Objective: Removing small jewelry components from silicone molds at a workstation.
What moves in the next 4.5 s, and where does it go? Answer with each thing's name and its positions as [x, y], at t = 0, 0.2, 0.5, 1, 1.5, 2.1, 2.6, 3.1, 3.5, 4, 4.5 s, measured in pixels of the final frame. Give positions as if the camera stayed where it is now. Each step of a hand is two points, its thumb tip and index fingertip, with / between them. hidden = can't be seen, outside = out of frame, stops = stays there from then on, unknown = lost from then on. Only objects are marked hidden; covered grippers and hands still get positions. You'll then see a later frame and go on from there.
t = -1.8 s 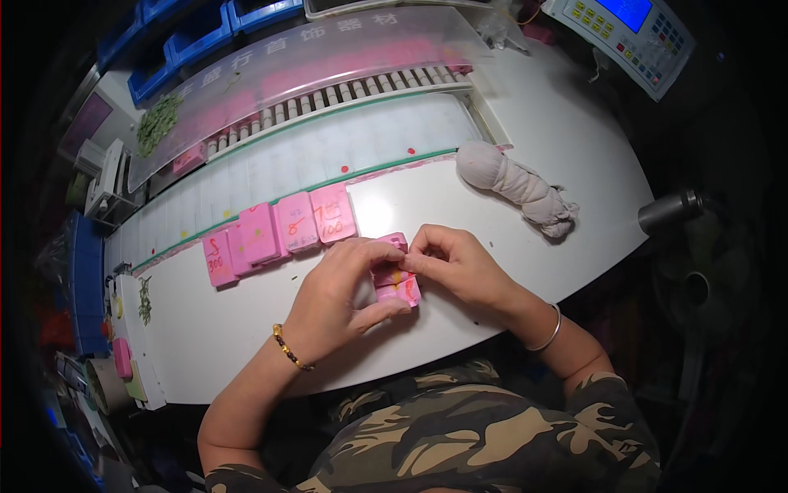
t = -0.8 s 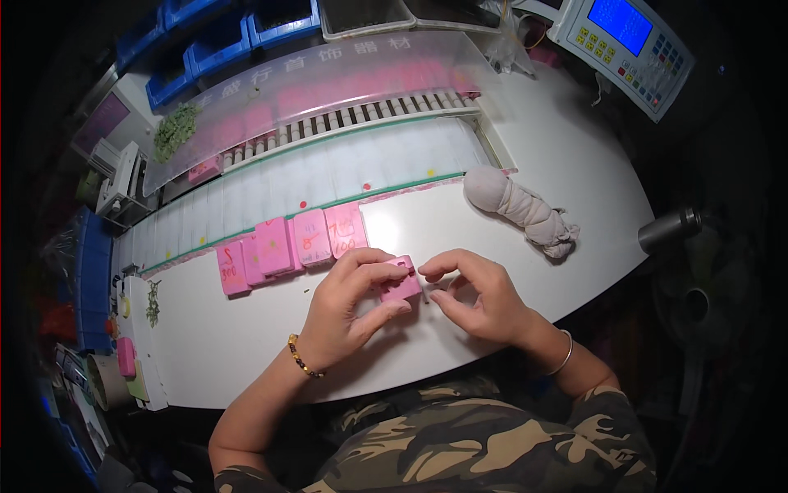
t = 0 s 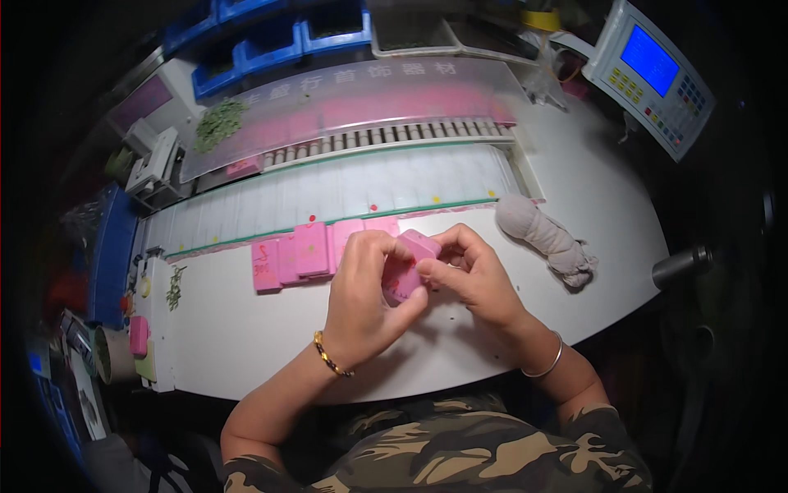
pink silicone mold: [410, 265] [295, 212] [216, 204] [234, 186] [234, 186] [234, 186] [234, 186] [234, 186] [234, 186] [234, 186] hidden
pink silicone mold marked 7# 100: [382, 227] [382, 227] [382, 227] [384, 247] [415, 284] [410, 303] [414, 303] [415, 301] [420, 293] [445, 285] [445, 303]
left hand: [416, 283]/[398, 249] [317, 224]/[300, 205] [231, 205]/[217, 202] [298, 226]/[281, 188] [414, 304]/[406, 277] [410, 314]/[401, 293] [393, 322]/[395, 277] [398, 303]/[405, 285] [413, 301]/[412, 273] [417, 297]/[420, 309] [427, 307]/[448, 308]
right hand: [422, 266]/[426, 252] [423, 262]/[422, 230] [416, 265]/[418, 213] [390, 268]/[379, 215] [572, 184]/[595, 133] [657, 129]/[662, 117] [504, 274]/[512, 247] [431, 306]/[426, 292] [427, 304]/[427, 277] [419, 302]/[430, 264] [411, 341]/[423, 259]

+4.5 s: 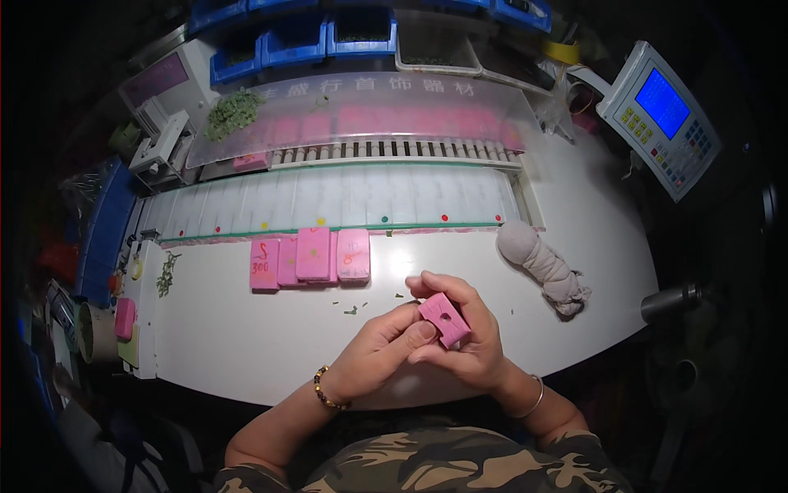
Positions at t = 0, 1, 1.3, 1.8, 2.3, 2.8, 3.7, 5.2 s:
pink silicone mold marked 7# 100: [445, 320] [436, 287] [427, 312] [381, 278] [393, 306] [393, 300] [381, 307] [368, 312]
gray cloth powder pouch: [542, 265] [542, 265] [542, 265] [542, 265] [542, 265] [542, 265] [542, 265] [427, 310]
small green wax piece: hidden hidden hidden [370, 262] [377, 282] [384, 301] [432, 109] hidden
left hand: [426, 323]/[445, 326] [406, 323]/[390, 246] [428, 343]/[431, 263] [333, 224]/[387, 230] [378, 261]/[392, 275] [360, 248]/[374, 274] [362, 257]/[375, 276] [332, 267]/[350, 236]
right hand: [408, 355]/[428, 276] [412, 319]/[430, 262] [418, 345]/[423, 278] [384, 350]/[390, 333] [408, 304]/[409, 286] [398, 304]/[406, 290] [435, 115]/[433, 114] [429, 341]/[378, 317]

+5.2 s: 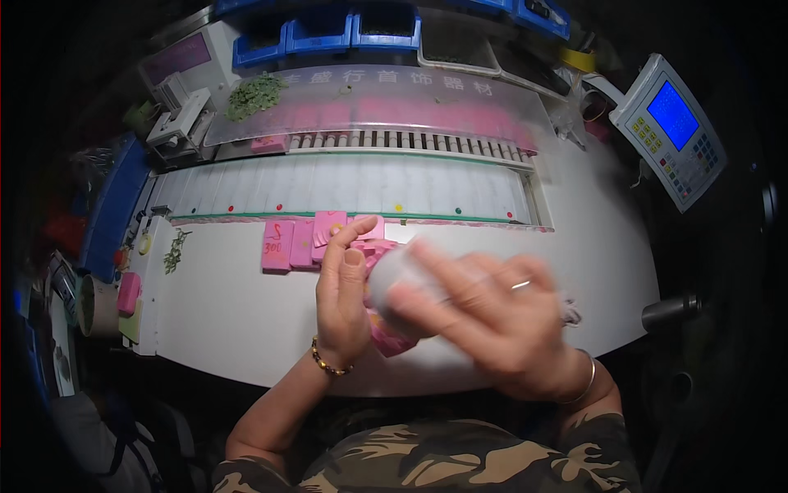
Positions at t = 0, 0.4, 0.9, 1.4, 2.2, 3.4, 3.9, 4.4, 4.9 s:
pink silicone mold marked 7# 100: [380, 296] [272, 250] [288, 291] [349, 290] [380, 279] [421, 270] [399, 285] [401, 270] [425, 300]
gray cloth powder pouch: [443, 292] [477, 287] [499, 288] stops
pink mold plug with yellow knob: [331, 232] [331, 232] [383, 249] [439, 267] [474, 269] hidden hidden hidden hidden
left hand: [349, 248]/[366, 220] [254, 238]/[254, 214] [281, 273]/[288, 248] [361, 301]/[346, 253] [397, 298]/[372, 226] [411, 306]/[431, 260] [414, 305]/[390, 243] [364, 242]/[412, 251] [405, 306]/[413, 284]
right hand: [441, 326]/[395, 296] [464, 299]/[431, 259] [340, 268]/[337, 252] [447, 275]/[454, 269] [476, 255]/[468, 257] [420, 290]/[423, 252] [409, 271]/[416, 255] [424, 270]/[423, 243] [436, 294]/[430, 276]

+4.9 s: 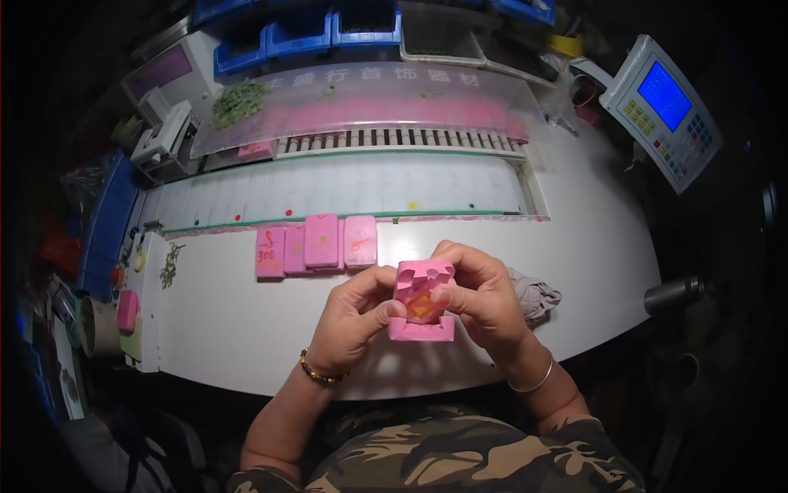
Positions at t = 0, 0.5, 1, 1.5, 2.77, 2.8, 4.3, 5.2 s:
pink silicone mold marked 7# 100: [422, 299] [401, 280] [404, 307] [392, 316] [225, 184] [223, 183] [169, 195] [169, 195]
pink silicone mold marked 8# 100: [361, 240] [361, 240] [361, 240] [361, 240] [361, 241] [360, 242] [390, 307] [392, 305]
left hand: [402, 307]/[409, 285] [373, 270]/[399, 259] [399, 326]/[406, 296] [388, 317]/[403, 303] [235, 198]/[219, 186] [235, 195]/[219, 183] [388, 309]/[388, 287] [401, 346]/[385, 264]
right hand: [432, 294]/[425, 276] [435, 262]/[403, 252] [412, 332]/[423, 295] [406, 337]/[415, 305] [371, 275]/[367, 207] [369, 273]/[365, 207] [411, 326]/[406, 312] [428, 362]/[417, 348]

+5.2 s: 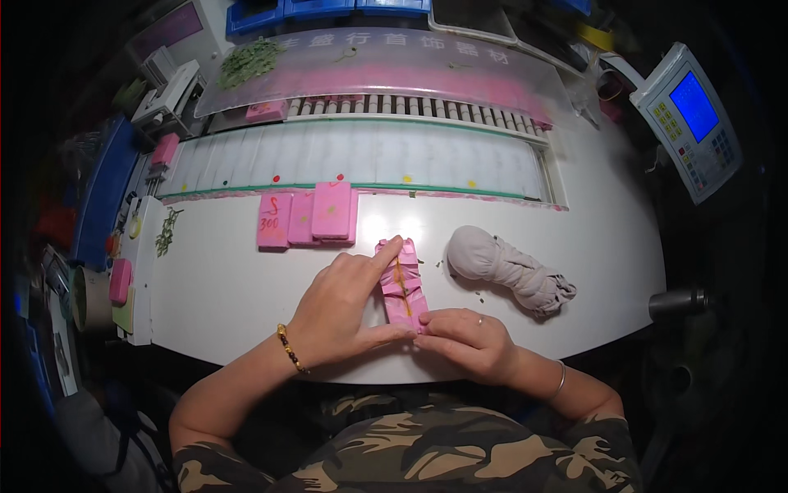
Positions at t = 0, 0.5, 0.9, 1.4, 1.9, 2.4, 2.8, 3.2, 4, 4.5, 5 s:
pink silicone mold marked 8# 100: [401, 286] [398, 286] [401, 289] [401, 281] [400, 274] [420, 305] [427, 311] stops
gray cloth powder pouch: [510, 269] [510, 269] [510, 269] [500, 265] [456, 292] [527, 235] stops
pink core rod with yellow band: [400, 290] [394, 291] [428, 212] [430, 236] [430, 236] [426, 242] [421, 239] [436, 246] [445, 261] [494, 196] [528, 148]
green wax ring: hidden hidden hidden [427, 236] [427, 236] [422, 241] [423, 236] [441, 247] [378, 191] [426, 218] hidden
right hand: [435, 349]/[425, 334] [410, 300]/[409, 287] [435, 214]/[446, 213] [493, 288]/[473, 234] [450, 310]/[403, 293] [448, 238]/[435, 222] [436, 246]/[429, 232] [458, 244]/[442, 249] [459, 265]/[453, 265] [437, 225]/[432, 225] [517, 77]/[528, 86]

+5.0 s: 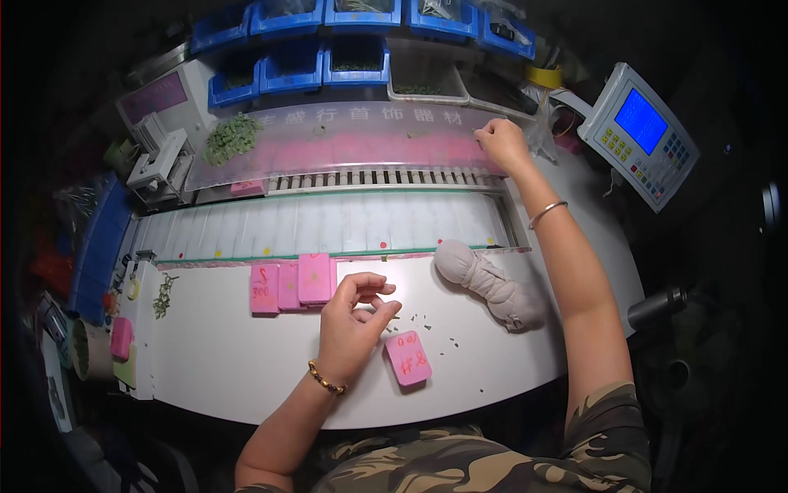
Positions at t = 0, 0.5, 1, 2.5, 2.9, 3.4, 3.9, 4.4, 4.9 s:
pink silicone mold marked 8# 100: [408, 359] [411, 360] [408, 350] [394, 320] [390, 322] [397, 318] [397, 328] stops
pink core rod with yellow band: [485, 202] [504, 166] [472, 250] hidden [401, 359] [418, 367] [423, 312] [418, 320] [427, 304]
left hand: [394, 308]/[381, 280] [411, 342]/[405, 315] [418, 376]/[404, 343] [396, 316]/[385, 306] [377, 294]/[379, 288] [401, 351]/[401, 294] [406, 370]/[399, 291] stops
right hand: [473, 133]/[485, 139] [507, 162]/[502, 152] [479, 264]/[473, 243] [420, 344]/[411, 329] [425, 365]/[411, 348] [436, 372]/[425, 358] [425, 324]/[427, 303] [418, 324]/[419, 302] [423, 302]/[425, 291]

